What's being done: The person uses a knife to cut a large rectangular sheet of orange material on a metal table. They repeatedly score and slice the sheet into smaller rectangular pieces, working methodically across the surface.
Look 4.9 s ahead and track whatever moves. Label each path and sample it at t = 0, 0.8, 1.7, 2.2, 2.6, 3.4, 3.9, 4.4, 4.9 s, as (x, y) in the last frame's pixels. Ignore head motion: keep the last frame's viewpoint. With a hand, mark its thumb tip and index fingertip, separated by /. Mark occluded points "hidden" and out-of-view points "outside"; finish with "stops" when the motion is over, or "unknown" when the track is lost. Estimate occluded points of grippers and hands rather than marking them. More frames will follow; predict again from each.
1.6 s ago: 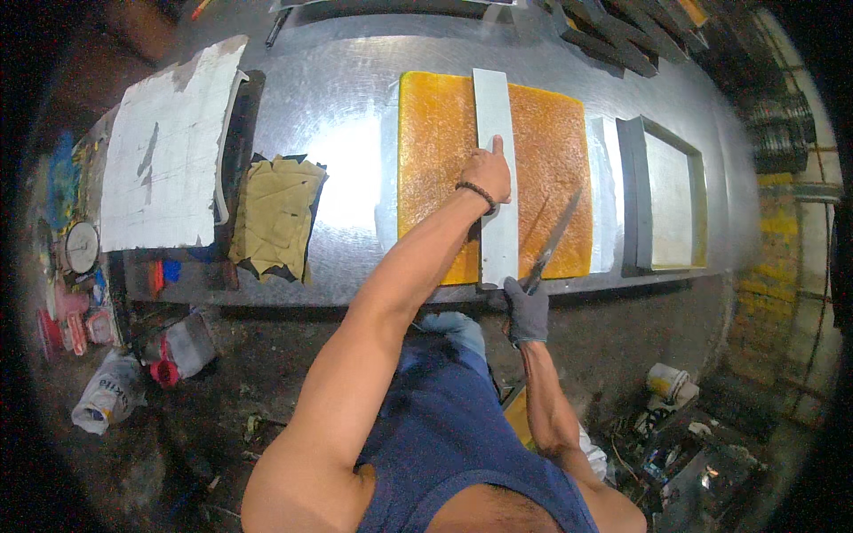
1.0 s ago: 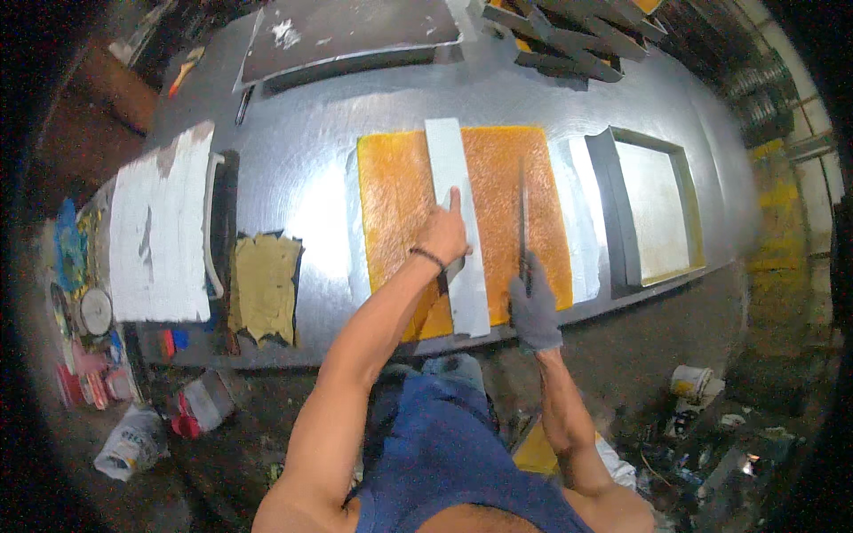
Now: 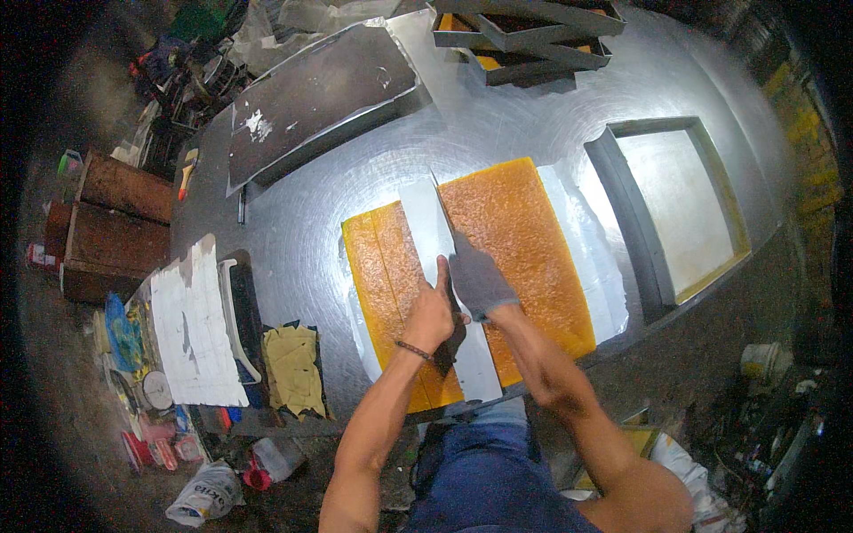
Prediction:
long kitchen knife: (446, 217) (449, 229) (464, 274) (471, 298) (481, 322) (490, 359) (496, 374) (500, 378) (498, 386)
left hand: (464, 321)/(438, 258) (456, 318)/(435, 258) (438, 307)/(433, 255) (454, 316)/(432, 250) (453, 315)/(430, 250) (447, 313)/(426, 248) stops
right hand: (452, 259)/(457, 240) (455, 271)/(462, 253) (464, 307)/(470, 286) (475, 334)/(480, 311) (481, 352)/(486, 328) (494, 398)/(495, 373) (500, 410)/(503, 383) (502, 419)/(508, 388) (503, 428)/(508, 402)

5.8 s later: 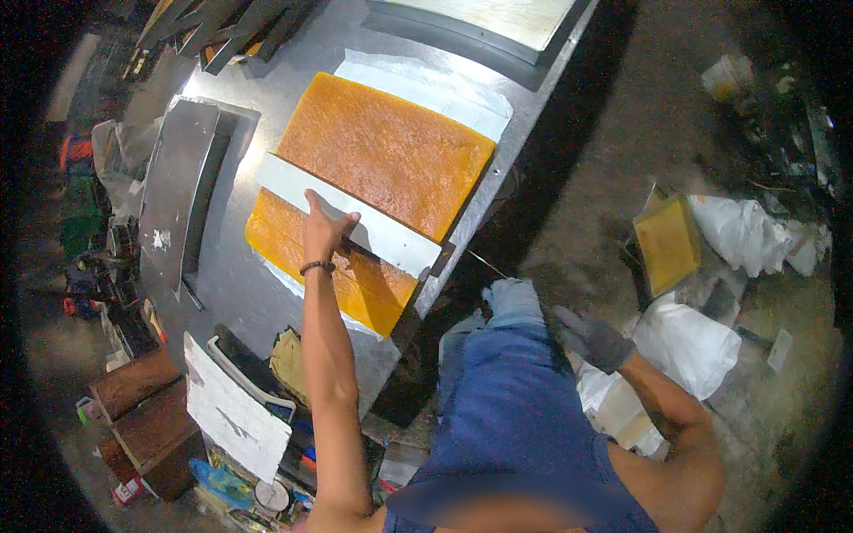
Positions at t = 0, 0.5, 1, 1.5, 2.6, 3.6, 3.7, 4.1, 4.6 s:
long kitchen knife: (513, 281) (538, 268) (424, 195) (454, 162) (471, 147) (340, 133) (325, 136) (313, 136) (317, 138)
white straightedge ruler: (346, 217) (350, 208) (345, 209) (357, 182) (372, 167) (366, 179) stops
left hand: (354, 215)/(300, 193) (360, 211)/(305, 188) (367, 190)/(308, 192) (383, 171)/(322, 169) (398, 165)/(335, 156) (393, 185)/(334, 166) (391, 188)/(333, 166) (390, 191)/(329, 167) (389, 198)/(332, 169)
right hand: (562, 334)/(551, 308) (550, 326)/(552, 299) (437, 261)/(453, 251) (466, 235)/(477, 226) (481, 210)/(486, 205) (379, 157)/(364, 134) (353, 156)/(339, 136) (341, 156)/(336, 146) (341, 157)/(341, 149)

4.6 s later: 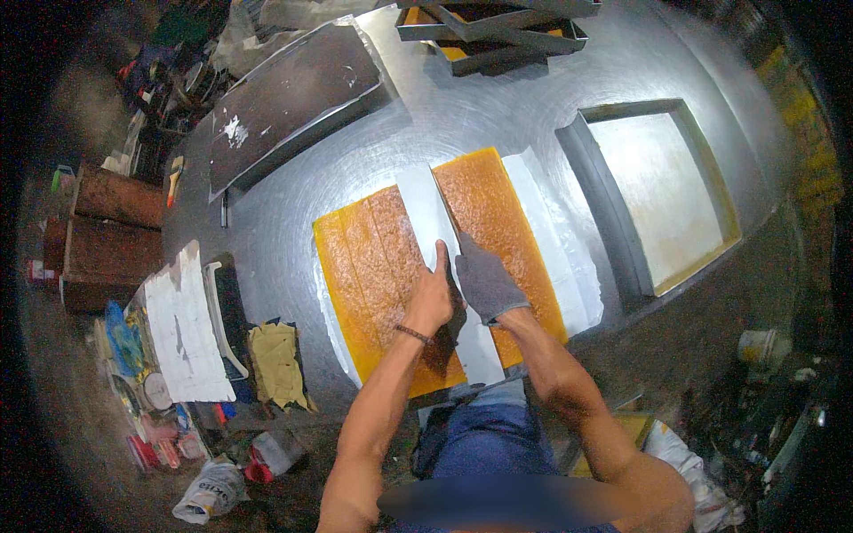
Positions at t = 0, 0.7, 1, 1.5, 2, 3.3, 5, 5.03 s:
long kitchen knife: (448, 211) (447, 211) (446, 209) (455, 236) (469, 275) (492, 337) (495, 368) (493, 370)
left hand: (458, 301)/(436, 240) (452, 299)/(434, 242) (436, 290)/(432, 241) (438, 287)/(429, 238) (451, 302)/(429, 236) (443, 301)/(418, 240) (439, 289)/(420, 231) (441, 289)/(421, 230)
right hand: (455, 249)/(459, 238) (457, 253)/(458, 241) (455, 258)/(459, 244) (465, 283)/(470, 263) (478, 314)/(480, 291) (495, 373)/(496, 341) (499, 402)/(501, 374) (500, 405)/(503, 376)

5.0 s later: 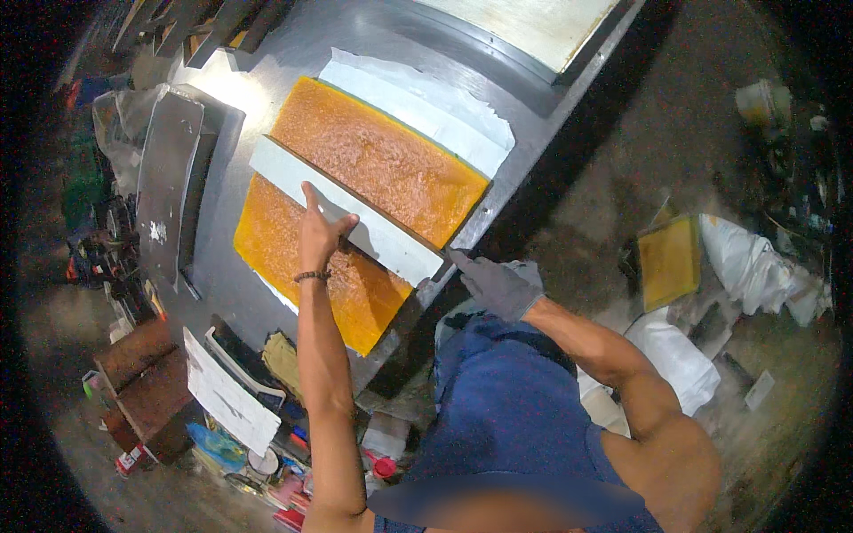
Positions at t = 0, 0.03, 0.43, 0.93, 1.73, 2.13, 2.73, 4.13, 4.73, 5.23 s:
long kitchen knife: (446, 252) (448, 255) (529, 277) (436, 179) (467, 136) (470, 147) (476, 133) (306, 112) (310, 117) (318, 122)
white straightedge ruler: (344, 211) (344, 211) (348, 202) (349, 193) (363, 157) (365, 157) (372, 148) (362, 168) stops
left hand: (352, 216)/(301, 183) (352, 214)/(301, 182) (360, 207)/(301, 175) (371, 179)/(311, 176) (390, 142)/(329, 143) (391, 142)/(329, 142) (395, 155)/(335, 135) (389, 181)/(328, 151) (389, 187)/(331, 153) (384, 187)/(337, 157)
right hand: (473, 283)/(457, 254) (478, 285)/(463, 255) (555, 329)/(556, 299) (448, 252)/(460, 237) (480, 211)/(491, 196) (480, 211)/(486, 200) (489, 200)/(494, 198) (339, 141)/(331, 116) (347, 149)/(345, 132) (350, 149)/(347, 129)

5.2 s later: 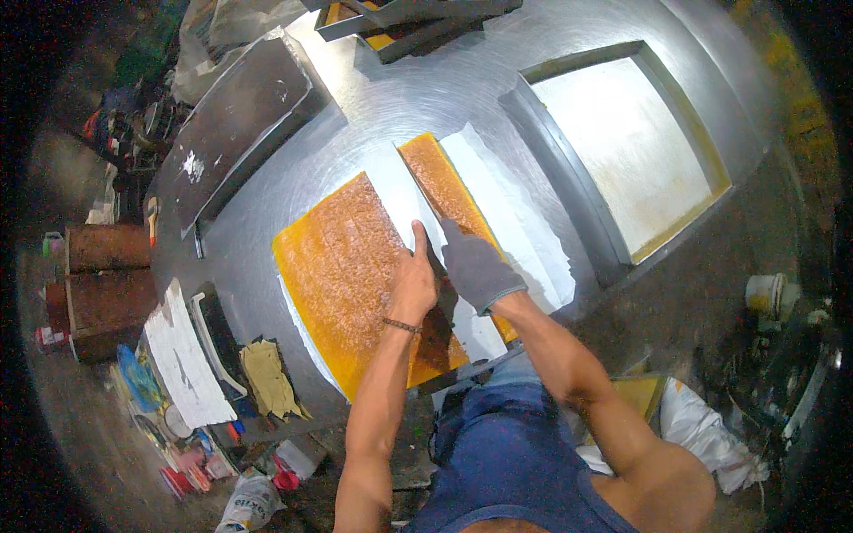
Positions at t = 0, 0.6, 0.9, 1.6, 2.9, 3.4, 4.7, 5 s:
long kitchen knife: (424, 193) (426, 198) (440, 229) (471, 282) (503, 347) (508, 352) (564, 248) (526, 193)
white straightedge ruler: (432, 253) (433, 258) (431, 257) (431, 258) (440, 266) (441, 267) (431, 274) (431, 274)
left hand: (439, 274)/(412, 224) (418, 264)/(407, 216) (430, 274)/(405, 217) (435, 275)/(401, 216) (427, 270)/(397, 213) (429, 269)/(398, 213) (422, 294)/(381, 257) (318, 333)/(298, 330)
right hand: (441, 239)/(445, 216) (448, 254)/(451, 236) (460, 279)/(463, 259) (481, 321)/(483, 298) (516, 392)/(516, 356) (520, 396)/(519, 365) (560, 285)/(569, 276) (537, 240)/(546, 231)

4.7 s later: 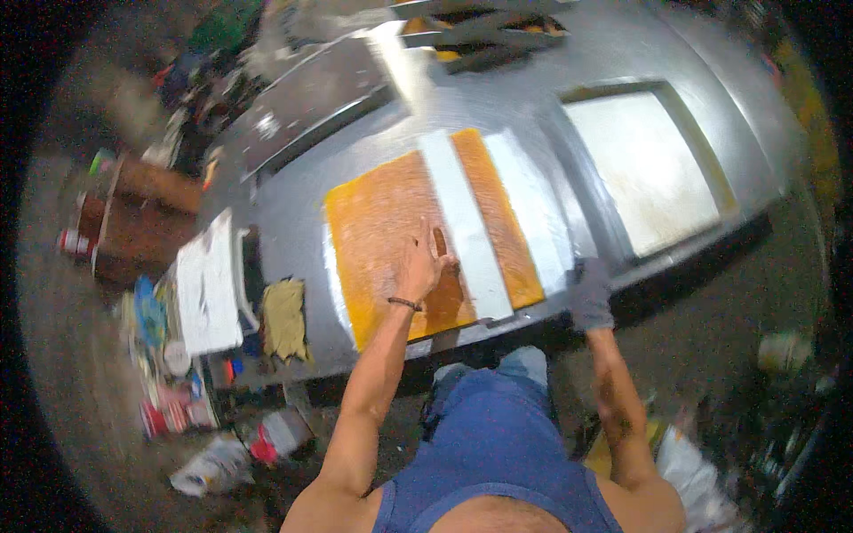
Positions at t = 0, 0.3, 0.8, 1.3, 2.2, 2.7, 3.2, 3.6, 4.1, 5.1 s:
long kitchen knife: (576, 240) (549, 192) (533, 189) (526, 274) (568, 271) (587, 288) (436, 291) (428, 284) (424, 283) (419, 288)
white straightedge ruler: (465, 224) (465, 224) (465, 224) (465, 224) (428, 262) (415, 234) (345, 268) (361, 254) stops
white paper liner sheet: (529, 211) (529, 211) (508, 182) (510, 277) (445, 338) stops
left hand: (446, 262)/(418, 222) (344, 288)/(326, 282) (349, 276)/(349, 277) (353, 198)/(355, 200) (439, 275)/(438, 240) (422, 259)/(427, 216) (359, 236)/(330, 211) (376, 236)/(351, 212) (365, 231)/(347, 213) (373, 236)/(348, 212)
right hand: (569, 273)/(578, 267) (554, 235)/(563, 229) (529, 240)/(540, 231) (489, 317)/(510, 299) (525, 312)/(528, 302) (542, 335)/(546, 324) (414, 356)/(428, 352) (409, 342)/(417, 342) (409, 338)/(415, 338) (405, 336)/(411, 339)

